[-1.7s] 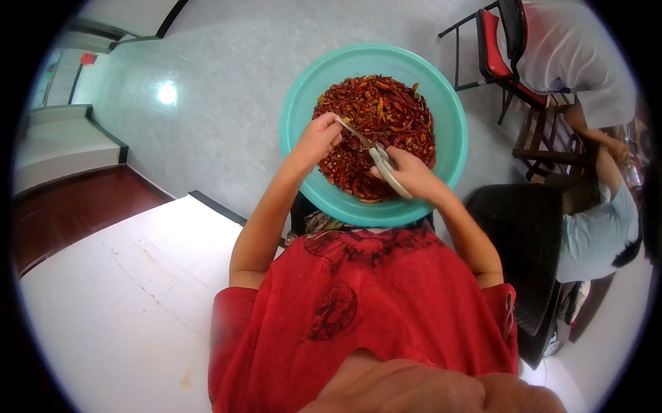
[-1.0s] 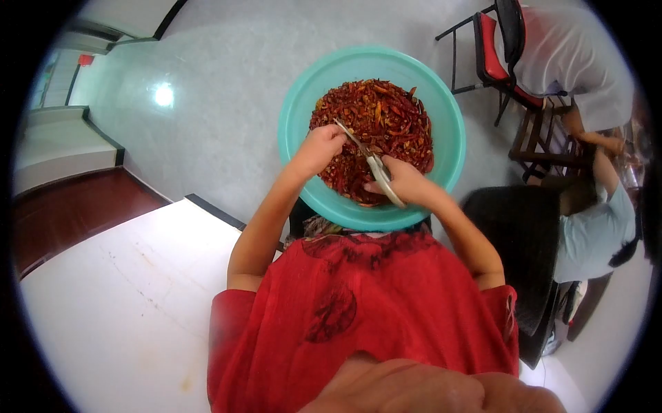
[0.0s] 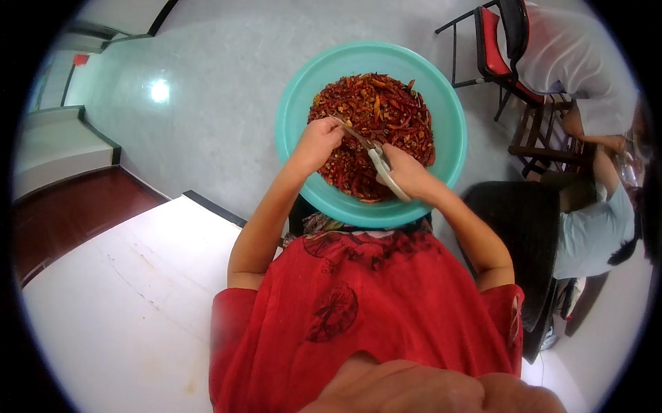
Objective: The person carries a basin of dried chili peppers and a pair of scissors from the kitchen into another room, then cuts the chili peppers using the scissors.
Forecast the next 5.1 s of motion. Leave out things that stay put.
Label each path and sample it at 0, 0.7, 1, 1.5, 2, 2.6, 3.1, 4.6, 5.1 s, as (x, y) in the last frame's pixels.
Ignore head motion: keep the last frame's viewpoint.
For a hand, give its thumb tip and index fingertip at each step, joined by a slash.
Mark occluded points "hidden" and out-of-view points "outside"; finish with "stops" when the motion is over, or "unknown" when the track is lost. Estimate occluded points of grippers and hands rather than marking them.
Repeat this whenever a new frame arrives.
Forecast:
scissors with pale handles: (372, 151) (377, 147) (405, 123) (404, 124) (380, 139) (377, 145) stops
bunch of dried chili peppers: hidden hidden hidden (367, 110) (345, 120) (344, 123) stops
left hand: (343, 129)/(347, 134) (350, 141)/(343, 143) (367, 102)/(370, 100) (361, 117)/(358, 112) (344, 128)/(351, 121) (344, 132)/(350, 127) (344, 132)/(349, 128) (345, 130)/(344, 135) (346, 132)/(345, 141)
right hand: (374, 155)/(381, 159) (383, 160)/(392, 159) (404, 141)/(412, 139) (402, 146)/(409, 141) (384, 161)/(391, 154) (385, 167)/(392, 155) (379, 155)/(388, 156) (376, 157)/(385, 156) (381, 160)/(388, 159)

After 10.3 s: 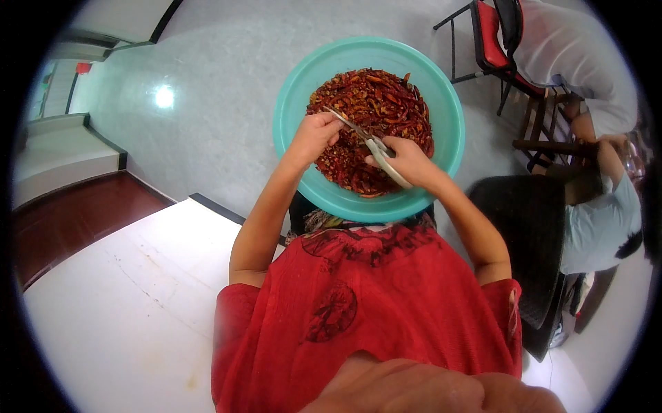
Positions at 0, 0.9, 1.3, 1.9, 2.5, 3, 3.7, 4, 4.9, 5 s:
scissors with pale handles: (371, 141) (373, 142) (371, 143) (373, 142) (392, 121) (391, 128) (375, 135) (380, 131) (374, 136) (374, 137)
left hand: (343, 120)/(342, 131) (340, 125)/(345, 133) (341, 124)/(344, 132) (346, 133)/(342, 137) (348, 116)/(346, 115) (351, 111)/(350, 113) (342, 113)/(343, 120) (341, 112)/(343, 116) stops
right hand: (368, 159)/(382, 157) (373, 157)/(381, 151) (368, 161)/(381, 155) (376, 154)/(389, 153) (389, 137)/(400, 140) (385, 147)/(398, 149) (372, 153)/(389, 152) (374, 149)/(387, 147) (369, 155)/(383, 149) (369, 156)/(384, 151)

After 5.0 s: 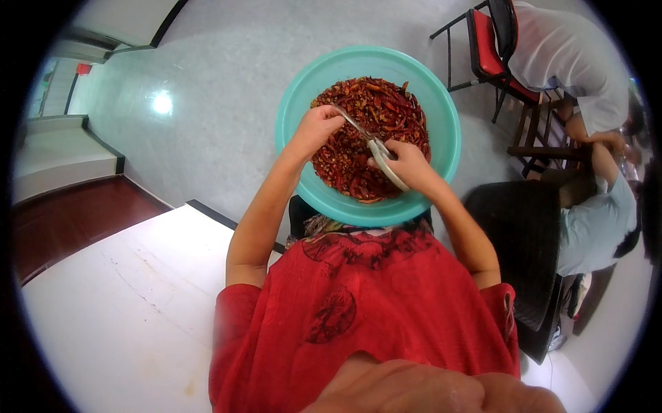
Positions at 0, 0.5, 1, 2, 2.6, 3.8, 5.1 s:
left hand: (346, 116)/(347, 120) (339, 110)/(341, 113) (334, 112)/(339, 109) (338, 115)/(339, 117) (341, 114)/(342, 118) (339, 115)/(340, 118) (341, 111)/(343, 111)

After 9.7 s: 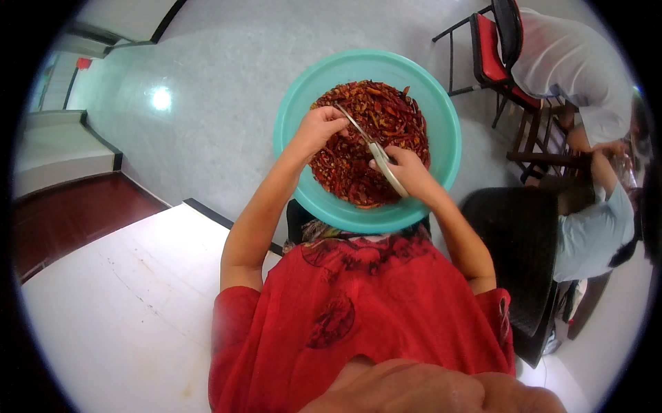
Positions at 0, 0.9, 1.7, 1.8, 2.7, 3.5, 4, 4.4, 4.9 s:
scissors with pale handles: (373, 146) (372, 126) (371, 136) (371, 138) (398, 116) (367, 217) (394, 193) (387, 135) (381, 137)
bunch of dried chili peppers: hidden hidden hidden hidden hidden (379, 125) (358, 134) (347, 124) (352, 129)
left hand: (347, 120)/(348, 121) (342, 109)/(343, 110) (342, 114)/(342, 117) (343, 113)/(343, 115) (366, 121)/(371, 117) (376, 132)/(376, 126) (360, 125)/(366, 126) (351, 112)/(356, 114) (359, 121)/(363, 122)
right hand: (371, 163)/(381, 162) (366, 140)/(374, 142) (367, 153)/(378, 151) (366, 153)/(378, 154) (393, 131)/(396, 140) (382, 234)/(384, 219) (396, 212)/(390, 207) (383, 153)/(399, 147) (373, 155)/(394, 154)

